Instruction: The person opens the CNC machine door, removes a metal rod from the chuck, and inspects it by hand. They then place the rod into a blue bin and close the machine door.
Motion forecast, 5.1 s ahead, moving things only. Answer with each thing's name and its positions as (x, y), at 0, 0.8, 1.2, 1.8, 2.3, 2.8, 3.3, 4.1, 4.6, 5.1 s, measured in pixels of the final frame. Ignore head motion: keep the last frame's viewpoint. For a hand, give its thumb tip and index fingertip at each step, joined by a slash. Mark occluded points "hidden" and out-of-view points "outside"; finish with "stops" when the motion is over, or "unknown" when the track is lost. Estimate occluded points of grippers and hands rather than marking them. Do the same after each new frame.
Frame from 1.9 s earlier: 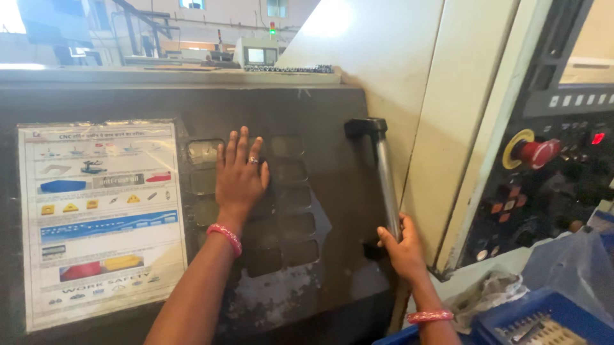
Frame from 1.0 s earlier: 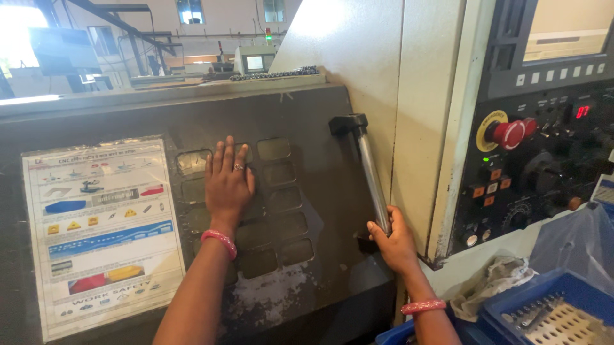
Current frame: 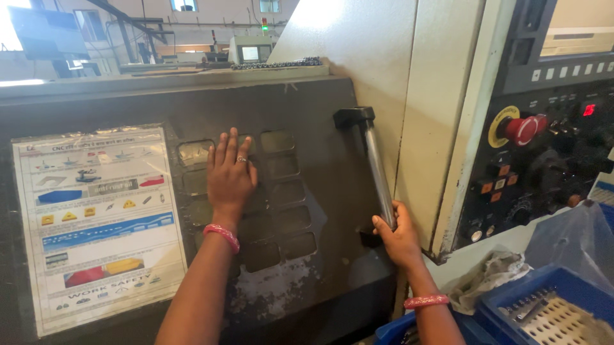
left hand: (249, 162)/(247, 137) (248, 164)/(247, 138) (247, 166)/(247, 140) (246, 166)/(246, 140) (245, 166)/(246, 141) (245, 166)/(246, 142) (244, 166)/(246, 142) (246, 167)/(247, 143) (250, 165)/(254, 143) (254, 166)/(258, 145)

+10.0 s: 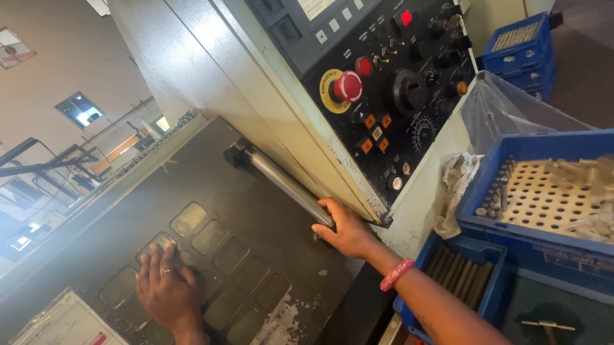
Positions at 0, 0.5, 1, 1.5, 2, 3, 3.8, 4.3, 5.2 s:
dark grey sliding machine door: (200, 288) (200, 288) (200, 288) (200, 288) (200, 288) (200, 288) (200, 288) (200, 288) (162, 342)
left hand: (178, 266)/(171, 245) (180, 266)/(173, 244) (181, 267)/(172, 245) (179, 265)/(171, 245) (180, 265)/(172, 246) (179, 266)/(172, 246) (180, 266)/(172, 246) (178, 268)/(173, 248) (267, 248)/(256, 237)
right hand: (314, 228)/(321, 205) (316, 228)/(321, 205) (315, 226)/(321, 203) (315, 226)/(321, 204) (315, 226)/(321, 203) (315, 227)/(321, 204) (314, 228)/(320, 203) (316, 226)/(322, 203) (311, 288)/(302, 267)

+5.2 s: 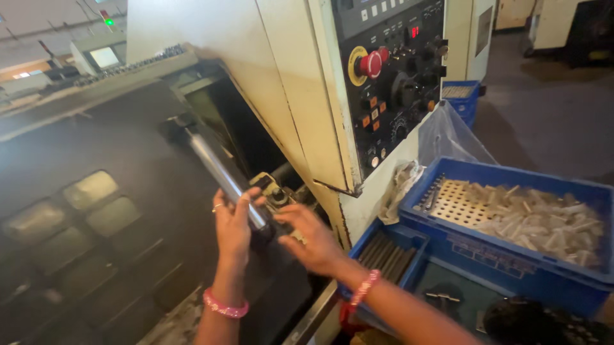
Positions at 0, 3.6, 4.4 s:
dark grey sliding machine door: (91, 273) outside hidden
shiny machined metal rod: hidden (202, 308) (390, 282)
dark unmachined metal rod: (443, 309) (443, 309) (449, 324)
left hand: (244, 197)/(231, 186) (215, 308)/(210, 307) (402, 318)/(400, 311)

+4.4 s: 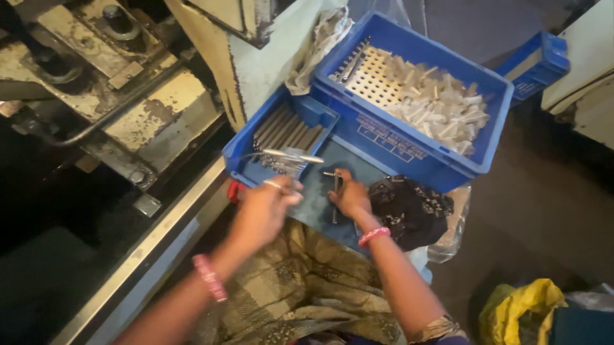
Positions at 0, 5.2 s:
shiny machined metal rod: (291, 156) (336, 192)
dark unmachined metal rod: (337, 198) outside
right hand: (330, 195)/(340, 171) outside

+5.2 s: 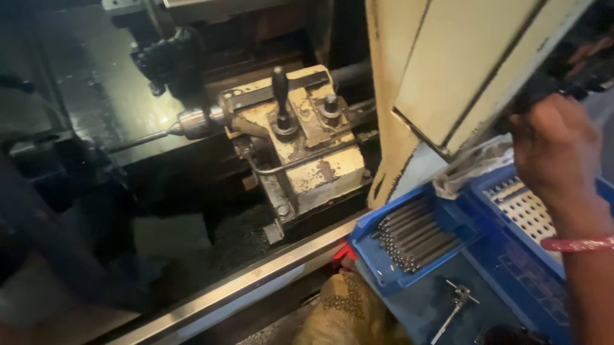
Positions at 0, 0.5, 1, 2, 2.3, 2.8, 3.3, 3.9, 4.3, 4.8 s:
dark grey sliding machine door: (43, 259) (114, 221) (251, 223) (303, 236) stops
shiny machined metal rod: (447, 323) (447, 323) (447, 323) (476, 326) (457, 344) outside outside outside outside outside
tangle of metal shavings: hidden hidden hidden (452, 298) (430, 316) (410, 318) (404, 320) (405, 324) (368, 293) (402, 330)
right hand: (515, 123)/(535, 138) (503, 146)/(512, 127) (463, 292)/(467, 294) (474, 337)/(480, 344) outside outside outside outside outside outside

